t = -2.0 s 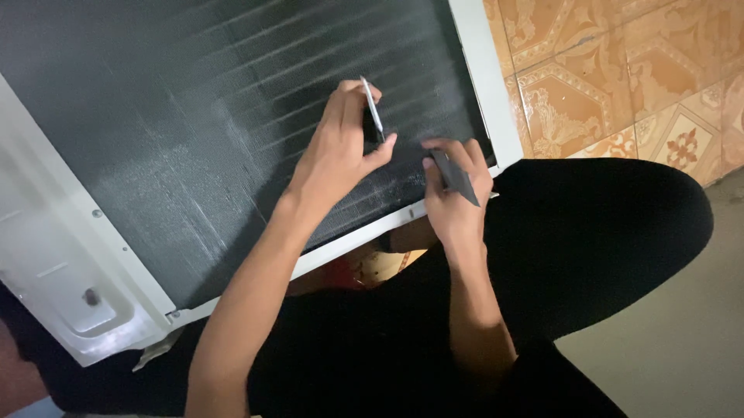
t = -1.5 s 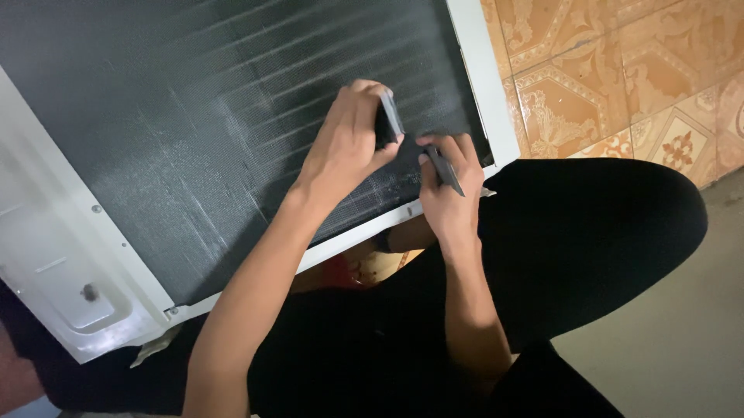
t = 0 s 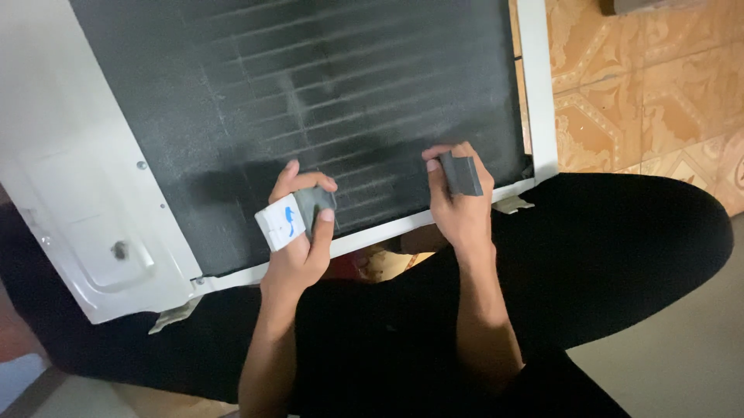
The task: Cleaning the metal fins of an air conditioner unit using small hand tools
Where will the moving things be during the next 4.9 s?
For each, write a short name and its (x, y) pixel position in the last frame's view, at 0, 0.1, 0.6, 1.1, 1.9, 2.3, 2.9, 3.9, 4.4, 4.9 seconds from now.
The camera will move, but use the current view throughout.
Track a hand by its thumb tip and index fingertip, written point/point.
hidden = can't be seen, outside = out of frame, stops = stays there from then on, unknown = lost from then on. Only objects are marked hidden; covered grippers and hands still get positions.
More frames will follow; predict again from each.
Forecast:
flat metal tool with white and blue end: (294, 217) (293, 224) (310, 230) (302, 223) (304, 229) (314, 210) (308, 226) (342, 215) (340, 215) (337, 221)
flat dark gray metal tool: (460, 175) (471, 180) (415, 206) (396, 209) (396, 214) (388, 214) (421, 212) (393, 230) (402, 227) (429, 212)
left hand: (326, 210)/(295, 164) (316, 212)/(296, 169) (335, 227)/(326, 183) (328, 207)/(318, 206) (325, 230)/(318, 209) (334, 225)/(308, 218) (339, 231)/(323, 197) (359, 232)/(366, 226) (362, 228)/(362, 224) (362, 237)/(350, 198)
right hand: (437, 165)/(425, 162) (434, 160)/(424, 162) (386, 181)/(377, 189) (372, 181)/(366, 191) (367, 187)/(363, 200) (357, 217)/(356, 187) (418, 209)/(399, 201) (363, 205)/(360, 215) (376, 207)/(367, 210) (410, 196)/(391, 195)

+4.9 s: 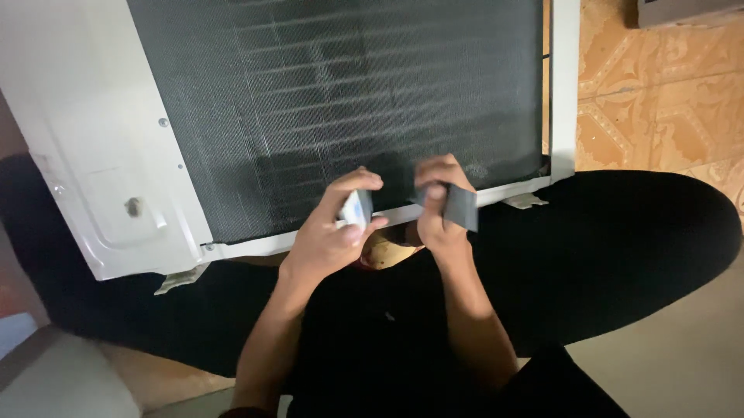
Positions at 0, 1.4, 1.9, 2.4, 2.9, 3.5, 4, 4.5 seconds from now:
flat metal tool with white and blue end: (357, 209) (356, 182) (350, 177) (320, 171) (326, 178) (306, 168) (266, 184) (300, 151)
flat dark gray metal tool: (453, 204) (428, 213) (417, 211) (415, 215) (405, 219) (421, 228) (429, 223) (390, 206)
left hand: (380, 227)/(372, 186) (374, 194)/(359, 142) (371, 192)/(355, 143) (356, 182)/(324, 131) (356, 184)/(329, 131) (337, 180)/(303, 117) (325, 192)/(276, 127) (326, 167)/(303, 116)
right hand: (437, 186)/(415, 185) (403, 180)/(385, 192) (396, 179)/(380, 187) (388, 187)/(372, 191) (364, 196)/(368, 193) (391, 206)/(373, 197) (398, 192)/(376, 195) (365, 175)/(359, 186)

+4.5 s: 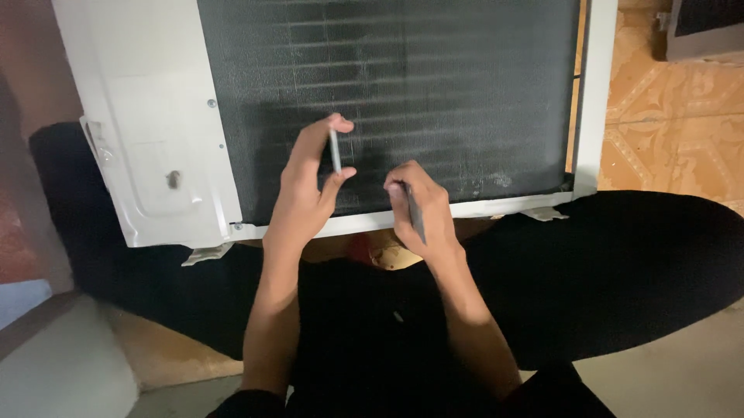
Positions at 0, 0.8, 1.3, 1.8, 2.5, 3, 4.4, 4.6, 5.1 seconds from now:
flat metal tool with white and blue end: (335, 151) (307, 147) (281, 147) (266, 145) (272, 140) (265, 132) (245, 139) (243, 139) (231, 145)
flat dark gray metal tool: (415, 211) (410, 210) (412, 214) (427, 221) (391, 211) (384, 210) (359, 204) (360, 204) (353, 206)
left hand: (357, 168)/(342, 117) (338, 161)/(317, 111) (322, 163)/(288, 111) (311, 160)/(277, 110) (317, 156)/(287, 106) (306, 157)/(270, 103) (277, 151)/(258, 113) (277, 150)/(256, 116) (264, 144)/(241, 112)
right hand: (394, 179)/(387, 189) (386, 178)/(379, 190) (378, 185)/(377, 190) (393, 188)/(385, 194) (363, 186)/(369, 190) (355, 188)/(362, 186) (336, 186)/(345, 188) (336, 186)/(345, 186) (328, 187)/(336, 189)

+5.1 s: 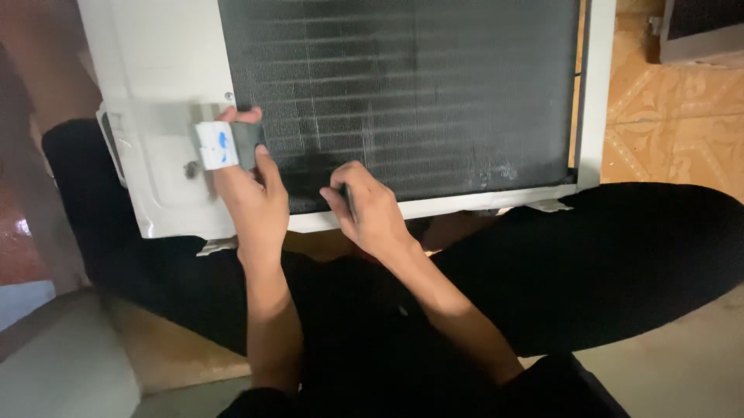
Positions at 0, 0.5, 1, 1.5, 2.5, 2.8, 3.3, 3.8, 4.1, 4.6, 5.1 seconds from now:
flat metal tool with white and blue end: (228, 145) (224, 145) (222, 138) (248, 138) (263, 128) (267, 129) (268, 136) (283, 128) (284, 131) (283, 125) (304, 133)
flat dark gray metal tool: (350, 204) (352, 211) (340, 214) (353, 203) (364, 196) (359, 192) (391, 203) (380, 197) (373, 205) (378, 204) (389, 198)
left hand: (260, 144)/(237, 112) (256, 145)/(233, 113) (249, 145)/(229, 109) (275, 144)/(255, 111) (287, 139)/(267, 100) (290, 141)/(271, 98) (296, 140)/(275, 101) (305, 136)/(287, 95) (305, 138)/(287, 95) (319, 151)/(292, 99) (335, 150)/(319, 100)
right hand: (325, 186)/(333, 187) (324, 186)/(331, 188) (317, 191)/(324, 189) (326, 181)/(333, 181) (341, 176)/(346, 175) (344, 174)/(346, 168) (371, 176)/(359, 173) (365, 171)/(351, 167) (358, 176)/(347, 174) (362, 176)/(347, 174) (372, 168)/(357, 169)

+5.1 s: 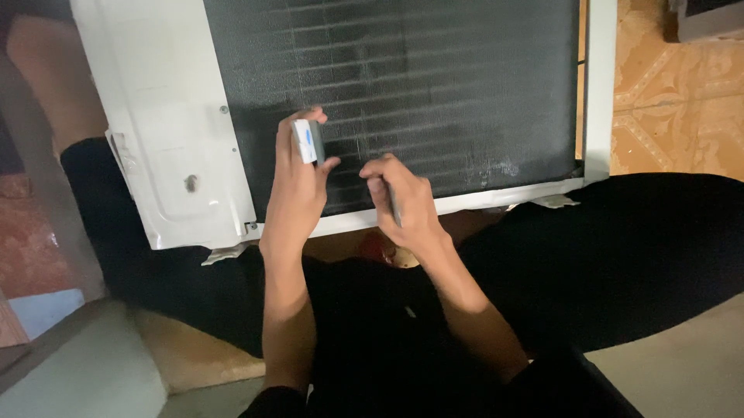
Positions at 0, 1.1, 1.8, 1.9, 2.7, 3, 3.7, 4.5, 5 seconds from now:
flat metal tool with white and blue end: (308, 142) (307, 148) (320, 140) (313, 142) (323, 134) (330, 134) (354, 129) (378, 109) (383, 98)
flat dark gray metal tool: (393, 202) (429, 208) (421, 208) (426, 210) (424, 197) (439, 193) (432, 193) (439, 164) (447, 160)
left hand: (339, 157)/(321, 109) (349, 157)/(324, 107) (352, 155)/(333, 104) (353, 154)/(331, 103) (353, 155)/(336, 103) (363, 157)/(344, 102) (373, 152)/(363, 96) (397, 142)/(391, 96) (401, 134)/(395, 81)
right hand: (375, 172)/(360, 174) (407, 175)/(387, 180) (398, 176)/(378, 182) (404, 174)/(383, 179) (407, 169)/(388, 177) (422, 165)/(401, 172) (416, 163)/(396, 170) (425, 152)/(420, 146) (431, 143)/(419, 143)

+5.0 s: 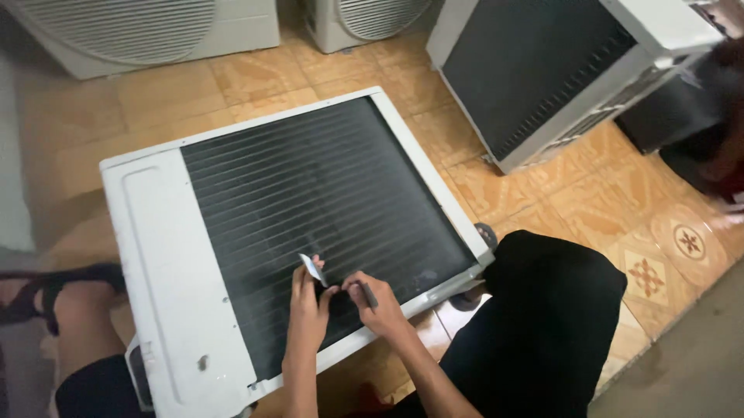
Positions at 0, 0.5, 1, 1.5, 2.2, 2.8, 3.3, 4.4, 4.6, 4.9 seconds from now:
flat metal tool with white and blue end: (314, 271) (311, 283) (249, 246) (258, 245) (265, 246) (275, 245) (272, 243) (262, 242) (268, 239) (256, 243)
flat dark gray metal tool: (367, 294) (393, 278) (352, 222) (342, 221) (332, 226) (321, 231) (322, 229) (301, 232) (298, 233) (308, 229)
left hand: (333, 289)/(319, 258) (331, 291)/(300, 256) (281, 259)/(240, 232) (272, 250)/(269, 239) (279, 247)/(274, 237) (287, 247)/(273, 232) (289, 243)/(281, 234) (280, 251)/(267, 229) (284, 247)/(273, 231) (277, 245)/(267, 231)
right hand: (352, 286)/(345, 290) (371, 265)/(364, 281) (334, 220)/(330, 226) (330, 220)/(327, 221) (321, 222)/(321, 226) (311, 227)/(309, 228) (306, 227)/(304, 222) (288, 231)/(288, 231) stops

